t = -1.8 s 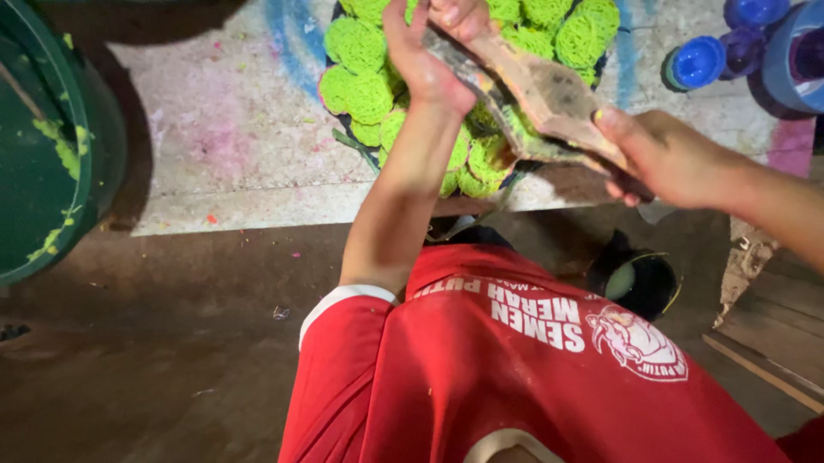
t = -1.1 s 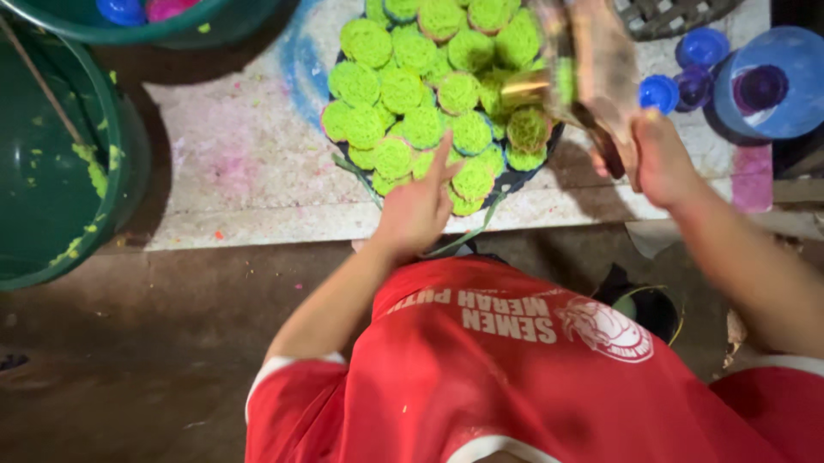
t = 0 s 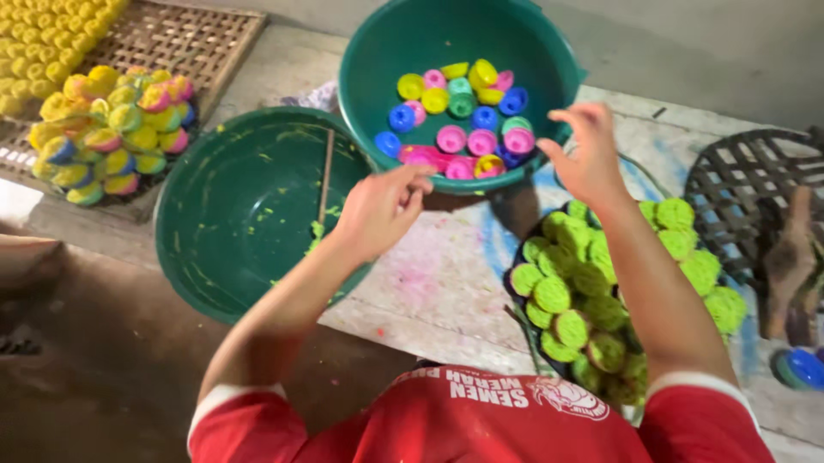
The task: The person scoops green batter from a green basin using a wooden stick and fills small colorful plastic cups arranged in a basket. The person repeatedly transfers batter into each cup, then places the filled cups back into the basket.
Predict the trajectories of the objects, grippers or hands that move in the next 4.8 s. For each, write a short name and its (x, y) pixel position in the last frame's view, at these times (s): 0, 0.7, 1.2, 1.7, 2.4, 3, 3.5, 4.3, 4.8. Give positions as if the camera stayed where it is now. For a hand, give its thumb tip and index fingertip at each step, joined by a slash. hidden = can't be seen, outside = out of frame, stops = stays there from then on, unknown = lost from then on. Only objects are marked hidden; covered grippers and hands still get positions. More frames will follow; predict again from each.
mint green plastic cup: hidden hidden (518, 106) (566, 224) (585, 209) stops
light pink plastic cup: hidden hidden (427, 127) (533, 125) (624, 232) stops
pink plastic cup: hidden hidden (412, 144) (516, 154) (588, 278) (573, 263) stops
pink plastic cup: hidden hidden hidden (503, 124) (569, 253) (639, 250) (655, 255) (667, 229) (667, 229)
pink plastic cup: hidden hidden (534, 118) (568, 179) (613, 260) stops
yellow plastic cup: hidden hidden hidden hidden hidden hidden hidden (421, 103) (447, 79)
yellow plastic cup: hidden hidden hidden hidden hidden hidden hidden (465, 80) (511, 73)
left hand: (416, 200)/(429, 172) (433, 193)/(461, 146) (409, 137)/(420, 118) (501, 145)/(511, 127) (569, 270)/(588, 242) (609, 283)/(623, 224) (520, 244)/(529, 209) (407, 144)/(427, 102) (417, 103)/(422, 90)
right hand: (546, 151)/(557, 124) (478, 190)/(467, 155) (516, 135)/(534, 99) (573, 224)/(599, 199) (623, 253)/(623, 240) (652, 254)/(650, 241) (673, 246)/(685, 229) (450, 118)/(459, 64) (511, 83)/(509, 71)

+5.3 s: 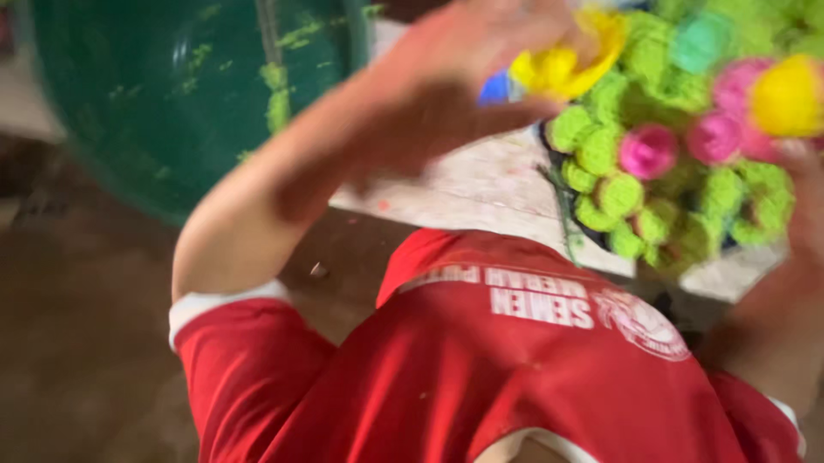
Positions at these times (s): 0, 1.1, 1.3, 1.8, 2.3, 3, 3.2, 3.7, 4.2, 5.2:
wooden batter press with brass barrel: outside outside outside outside outside (789, 117) (797, 98) (758, 98) (745, 105) (761, 96)
pink plastic cup: (766, 139) outside outside outside outside stops
yellow plastic cup: hidden (708, 205) (728, 212) (753, 184) stops
yellow plastic cup: (788, 96) (787, 194) stops
blue plastic cup: hidden (751, 221) (802, 210) (796, 96) outside stops
right hand: (741, 128)/(742, 119) (801, 199)/(809, 189) (798, 163)/(815, 148) (756, 89)/(759, 74) outside outside/(776, 196) outside/(778, 180) (799, 115)/(775, 165) (784, 124)/(763, 165) (798, 145)/(745, 177)

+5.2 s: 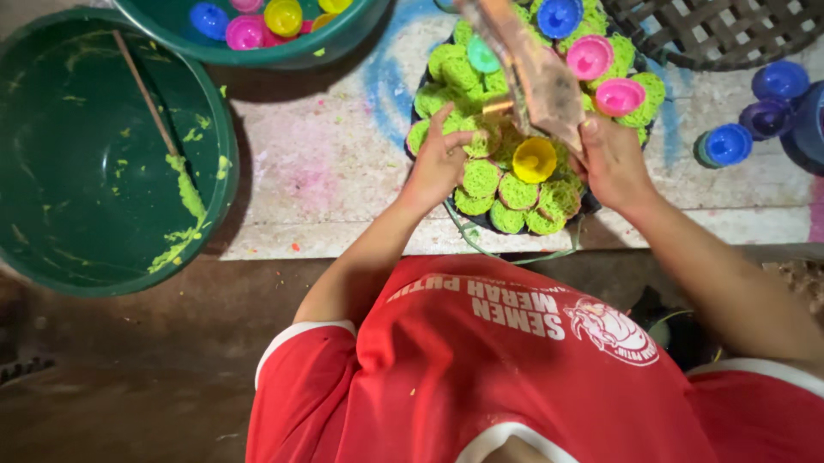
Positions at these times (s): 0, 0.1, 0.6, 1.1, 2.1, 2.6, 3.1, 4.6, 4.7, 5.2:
wooden batter press with brass barrel: (541, 87) (560, 82) (693, 143) (721, 166) (647, 146) outside outside outside outside outside
wooden stick: (157, 122) (157, 122) (157, 122) (157, 122) (157, 122) (157, 122) (157, 122) (189, 279) (207, 270) (185, 237)
left hand: (461, 150)/(452, 100) (453, 149)/(450, 92) (466, 168)/(473, 161) (471, 159)/(473, 151) (459, 189)/(489, 145) (307, 328)/(311, 331) outside/(36, 342) outside outside outside
right hand: (589, 122)/(575, 156) (600, 130)/(570, 155) (677, 218)/(622, 198) (700, 237)/(645, 205) (621, 232)/(602, 238) (312, 411)/(295, 312) (152, 390)/(153, 341) (155, 317)/(150, 288) (160, 295)/(168, 273) (168, 252)/(139, 244)

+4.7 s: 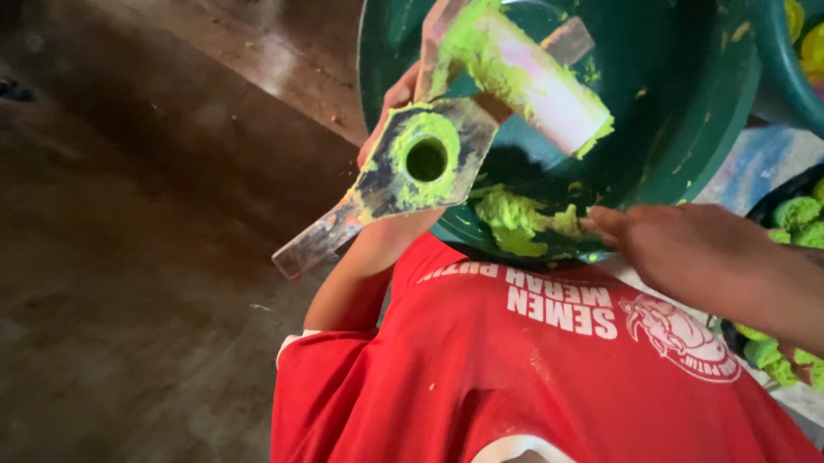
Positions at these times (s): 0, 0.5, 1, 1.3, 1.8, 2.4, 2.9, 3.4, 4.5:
wooden batter press with brass barrel: (438, 135) (430, 131) (429, 122) (434, 132) (423, 129) (415, 124) (411, 116) (416, 119) (491, 109)
wooden stick: (586, 225) (556, 179) (551, 191) (637, 221) (620, 224) (612, 219) (584, 186) (584, 202) (704, 146)
left hand: (439, 123)/(426, 73) (422, 114)/(419, 61) (431, 112)/(416, 60) (469, 136)/(423, 75) (466, 120)/(409, 59) (456, 113)/(403, 55) (455, 109)/(400, 52) (453, 108)/(401, 52) (530, 123)/(506, 37)
right hand: (603, 237)/(579, 213) (597, 197)/(558, 170) (596, 225)/(548, 177) (757, 267)/(676, 214) (681, 238)/(632, 214) (666, 238)/(622, 214) (612, 205)/(578, 184) (625, 222)/(581, 194) (743, 173)/(720, 132)

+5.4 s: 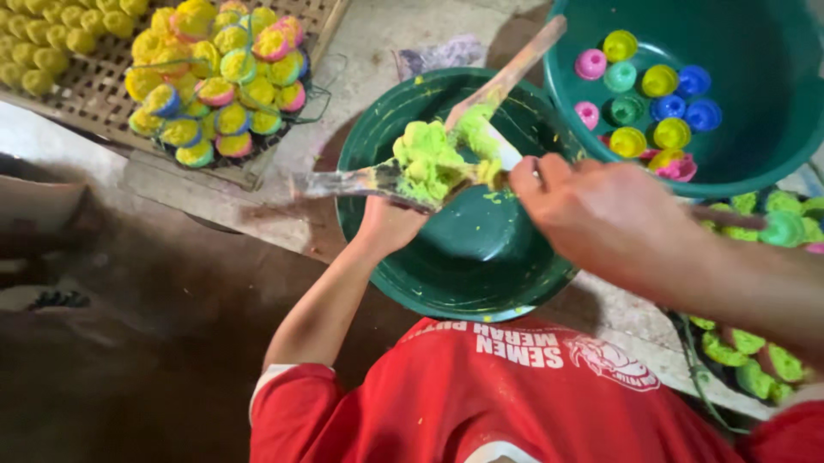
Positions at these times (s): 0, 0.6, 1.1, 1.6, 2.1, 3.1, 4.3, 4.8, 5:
wooden batter press with brass barrel: (431, 161) (423, 168) (393, 128) (419, 123) (413, 105) (782, 300) outside outside outside
wooden stick: (541, 183) (545, 193) (543, 134) (520, 154) (490, 191) (491, 184) stops
left hand: (455, 193)/(442, 158) (429, 186)/(415, 126) (420, 136)/(392, 86) (440, 133)/(428, 72) (416, 116)/(394, 51) (669, 340)/(694, 315) (800, 144)/outside (795, 142)/outside (795, 134)/(820, 167)
right hand: (552, 190)/(537, 170) (604, 212)/(582, 197) (553, 153)/(547, 132) (526, 178)/(513, 166) (497, 198)/(489, 179) outside outside outside outside

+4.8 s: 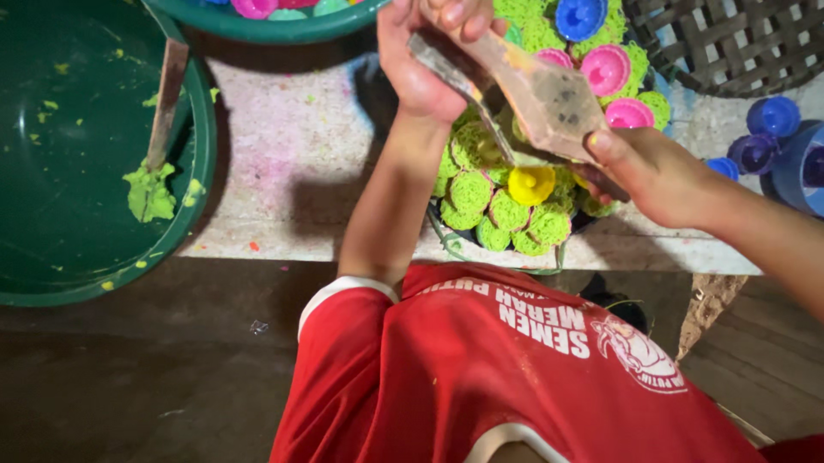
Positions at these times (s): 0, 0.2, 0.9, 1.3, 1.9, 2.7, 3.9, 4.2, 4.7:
wooden batter press with brass barrel: (530, 105) (530, 107) (585, 62) (585, 95) (578, 74) (578, 65) (635, 61) (602, 98) (577, 118)
light pink plastic cup: (554, 60) (554, 60) (554, 60) (554, 60) (554, 60) (554, 60) (536, 88) (544, 79) (544, 79)
left hand: outside/(433, 19) outside/(431, 18) (465, 113)/(466, 58) outside outside outside (510, 115)/(533, 76) (532, 76)/(538, 31) (519, 7)/(513, 46)
right hand: (593, 137)/(588, 186) (597, 133)/(586, 183) (643, 120)/(609, 141) (673, 109)/(621, 167) (631, 93)/(628, 145) (627, 91)/(619, 136) (675, 101)/(640, 141) (646, 132)/(630, 181) (616, 145)/(612, 172)

